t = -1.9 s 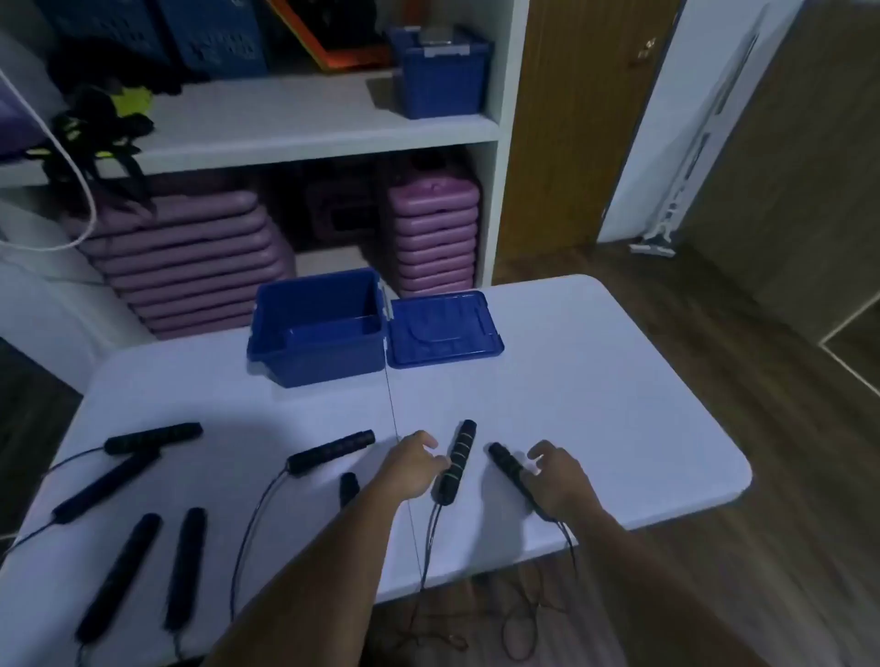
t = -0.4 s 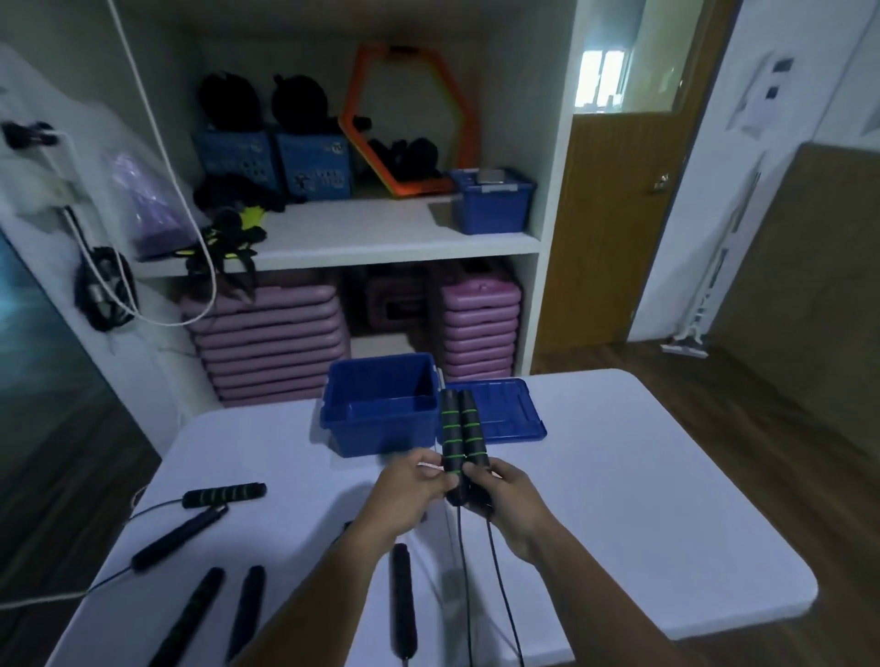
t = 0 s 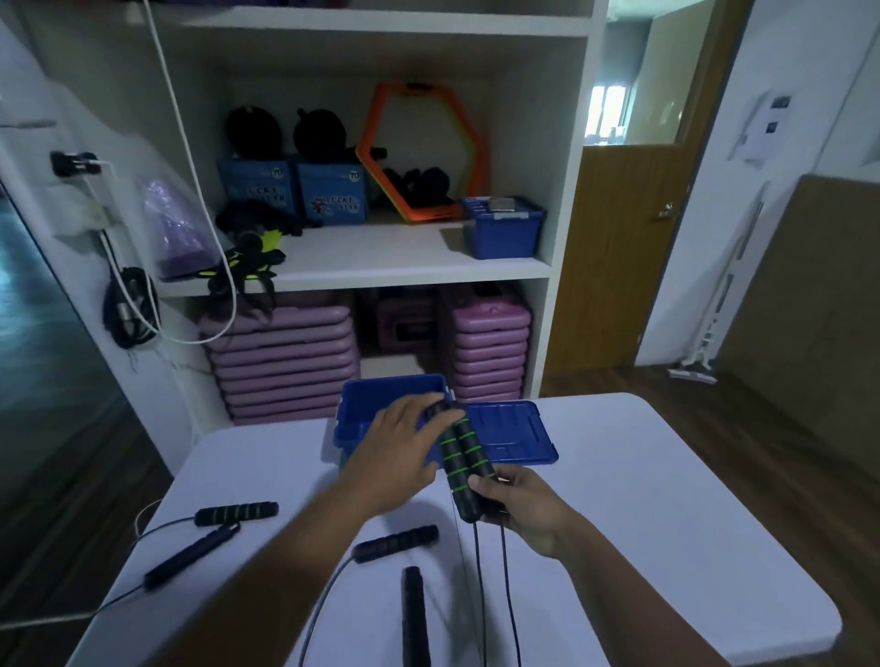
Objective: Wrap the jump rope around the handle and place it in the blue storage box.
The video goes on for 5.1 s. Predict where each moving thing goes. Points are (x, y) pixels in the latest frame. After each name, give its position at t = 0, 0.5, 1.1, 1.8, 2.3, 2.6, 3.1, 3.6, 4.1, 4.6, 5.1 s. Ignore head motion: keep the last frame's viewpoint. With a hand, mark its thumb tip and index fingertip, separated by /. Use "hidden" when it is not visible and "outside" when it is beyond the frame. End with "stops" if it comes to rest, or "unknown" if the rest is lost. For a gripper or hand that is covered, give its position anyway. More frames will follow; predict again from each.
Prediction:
jump rope with green-striped black handles: (467, 465) (459, 444) (403, 370) (371, 370) (444, 463) (426, 399) (406, 359) (423, 394) (452, 377) (387, 345) (445, 398)
left hand: (438, 459)/(460, 408) (445, 447)/(441, 423) (426, 355)/(436, 357) (404, 384)/(374, 382) (438, 435)/(430, 450) (426, 391)/(434, 394) (410, 370)/(387, 351) (423, 424)/(422, 364) (429, 412)/(432, 365) (405, 357)/(376, 320) (414, 364)/(418, 361)
right hand: (467, 479)/(462, 479) (489, 444)/(471, 467) (476, 430)/(469, 457) (484, 478)/(507, 496) (483, 407)/(483, 411) (481, 416)/(467, 432) (473, 432)/(457, 429) (467, 372)/(460, 379) (471, 363)/(465, 376) (440, 413)/(436, 425) (459, 359)/(460, 358)

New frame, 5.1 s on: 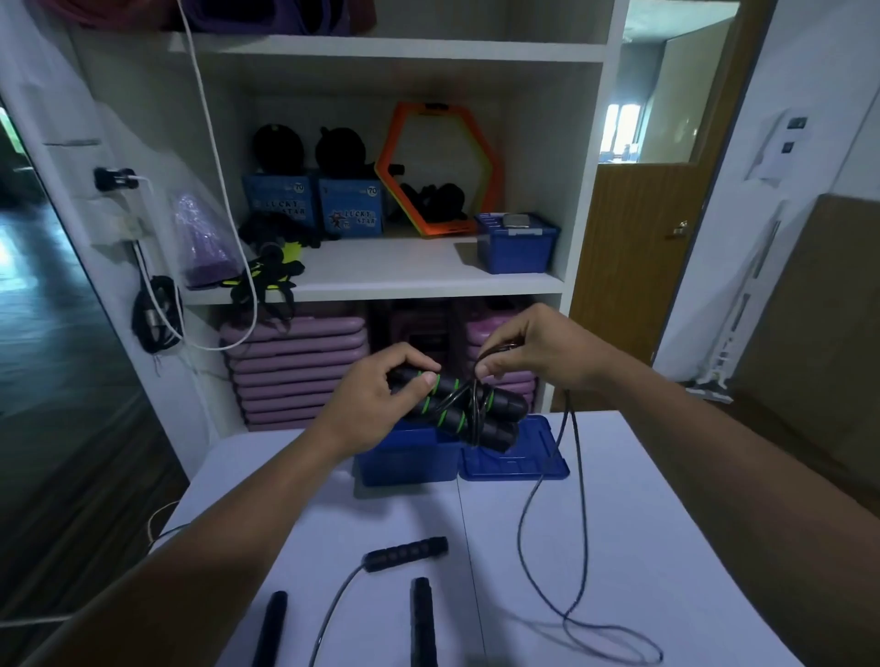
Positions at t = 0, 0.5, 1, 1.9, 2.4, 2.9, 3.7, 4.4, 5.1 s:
jump rope with green-striped black handles: (461, 408) (465, 366) (422, 349) (434, 322) (444, 391) (459, 348) (452, 409) (404, 392) (411, 368)
left hand: (432, 376)/(436, 372) (420, 349)/(428, 344) (400, 324)/(392, 325) (401, 298)/(379, 303) (419, 353)/(410, 349) (380, 315)/(375, 311) (411, 357)/(408, 356) (377, 329)/(365, 333) (441, 392)/(412, 329)
right hand: (476, 371)/(476, 371) (480, 392)/(464, 402) (450, 425)/(456, 441) (457, 396)/(446, 410) (466, 359)/(468, 368) (463, 380)/(456, 402) (471, 357)/(470, 375) (443, 367)/(430, 378) (438, 354)/(430, 362)

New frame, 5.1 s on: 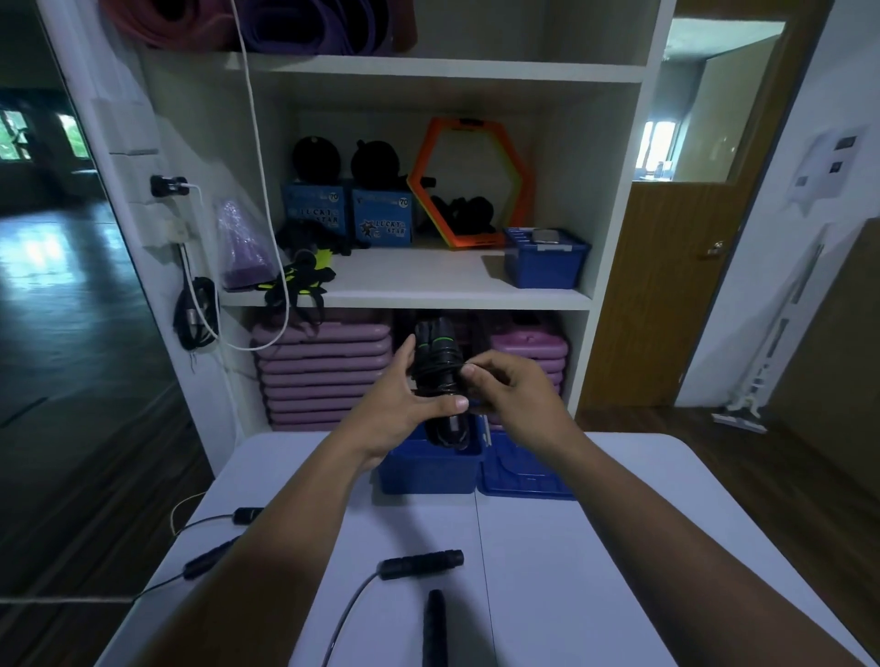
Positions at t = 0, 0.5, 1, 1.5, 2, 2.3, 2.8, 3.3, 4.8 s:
jump rope with green-striped black handles: (440, 380) (444, 376) (445, 378) (440, 398) (451, 410) (451, 415) (444, 418) (434, 394) (453, 377)
left hand: (469, 405)/(443, 341) (447, 398)/(447, 335) (470, 393)/(458, 326) (468, 396)/(466, 332) (463, 391)/(469, 347) (456, 390)/(466, 360) (441, 402)/(460, 354) (463, 384)/(443, 334) (464, 414)/(456, 359)
right hand: (467, 367)/(459, 375) (471, 346)/(469, 343) (465, 333)/(463, 334) (477, 352)/(470, 350) (503, 368)/(494, 359) (504, 365)/(496, 368) (486, 384)/(481, 376) (470, 365)/(474, 360) (495, 328)/(484, 334)

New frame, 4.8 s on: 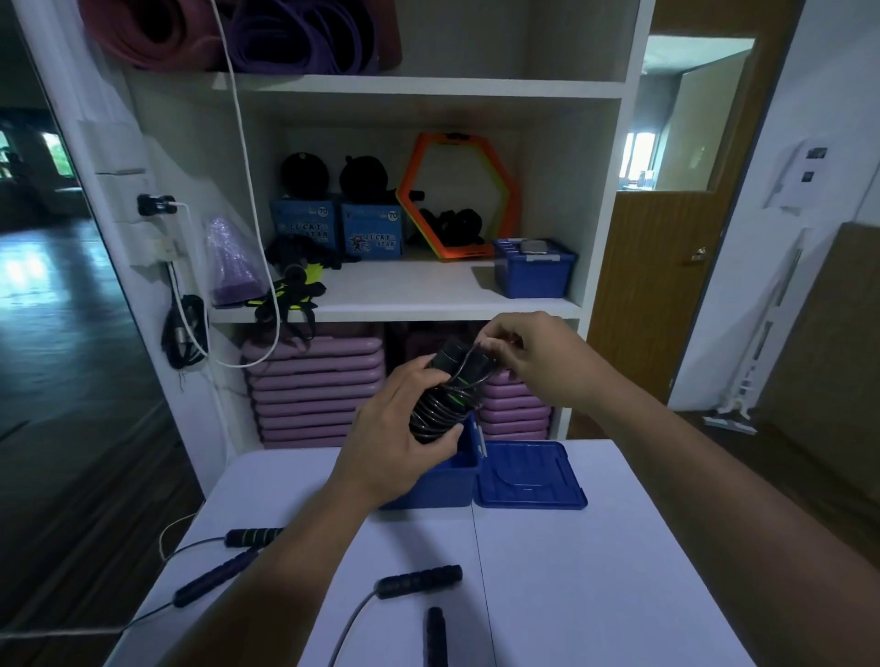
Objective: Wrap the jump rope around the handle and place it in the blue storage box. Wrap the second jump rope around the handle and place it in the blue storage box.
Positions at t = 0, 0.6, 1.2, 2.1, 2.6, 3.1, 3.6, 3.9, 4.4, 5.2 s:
jump rope with green-striped black handles: (447, 392) (433, 383) (399, 385) (390, 436) (441, 414) (451, 454) (450, 457) (449, 453) stops
jump rope with plain black handles: (418, 582) (418, 582) (418, 582) (418, 582) (418, 582) (418, 582) (418, 582) (418, 582) (418, 582) (438, 626)
left hand: (459, 428)/(450, 374) (453, 410)/(431, 364) (424, 415)/(389, 343) (383, 437)/(387, 436) (444, 410)/(440, 419) (458, 455)/(440, 466) (451, 460)/(437, 473) (453, 455)/(435, 467) (425, 492)/(423, 484) (411, 615)/(409, 612)
right hand: (487, 341)/(476, 348) (467, 373)/(465, 388) (435, 359)/(426, 370) (441, 389)/(431, 396) (484, 442)/(485, 448) (476, 462)/(480, 462) (473, 465)/(478, 466) (480, 461)/(483, 470) (471, 537)/(473, 542) (445, 655)/(445, 666)

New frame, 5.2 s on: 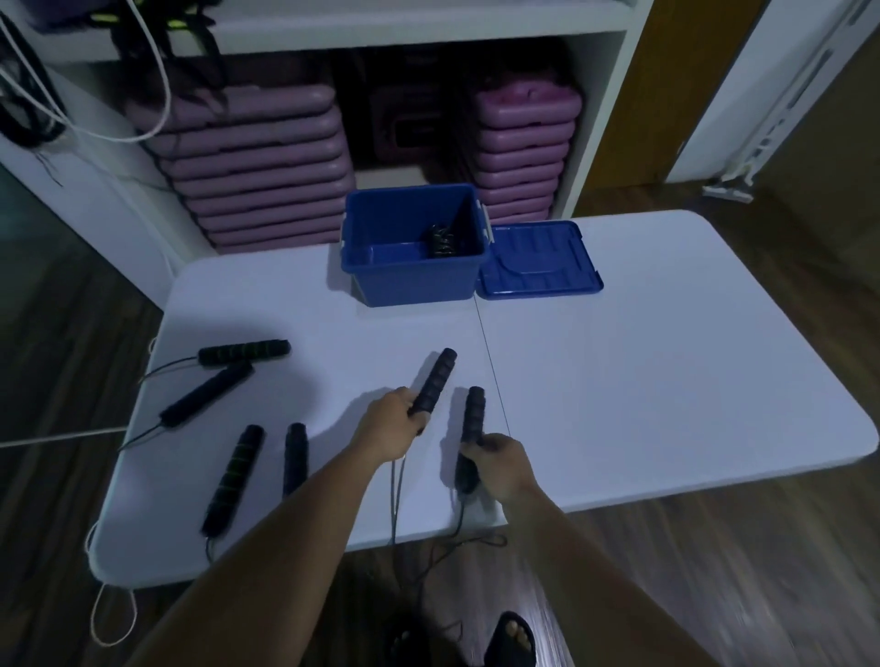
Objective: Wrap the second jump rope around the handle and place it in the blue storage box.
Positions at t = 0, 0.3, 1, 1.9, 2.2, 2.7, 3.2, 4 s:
jump rope with plain black handles: (451, 415) (474, 362) (510, 264) (507, 256) (365, 51) (293, 11) outside (450, 183)
left hand: (424, 413)/(421, 410) (458, 389)/(458, 381) (517, 300)/(497, 288) (473, 258)/(492, 185) (370, 121)/(336, 132) outside (288, 42)/(240, 56) (439, 72)/(427, 171)
right hand: (464, 444)/(465, 453) (494, 368)/(489, 375) (519, 267)/(504, 276) (540, 205)/(505, 246) (600, 146)/(549, 216) (487, 219)/(464, 275) (513, 289)/(544, 315) (590, 114)/(576, 157)

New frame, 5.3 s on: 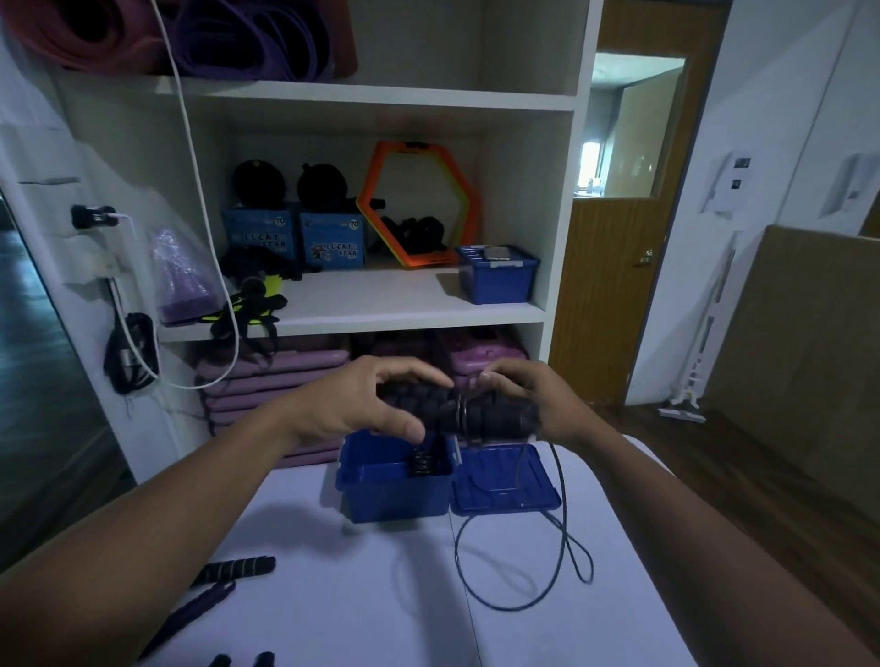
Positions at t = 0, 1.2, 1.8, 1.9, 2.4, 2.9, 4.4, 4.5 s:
jump rope with plain black handles: (457, 413) (425, 446) (442, 333) (426, 303) (368, 285) (303, 278) (494, 305) (492, 300)
left hand: (430, 439)/(450, 388) (398, 455)/(431, 421) (415, 350)/(431, 340) (404, 319)/(419, 314) (360, 290)/(371, 306) (299, 282)/(308, 294) (480, 295)/(481, 320) (476, 289)/(478, 313)
right hand: (484, 389)/(474, 391) (482, 402)/(469, 395) (462, 391)/(464, 406) (466, 387)/(462, 406) (474, 411)/(462, 451) (500, 435)/(495, 480) (448, 388)/(425, 381) (447, 384)/(419, 405)

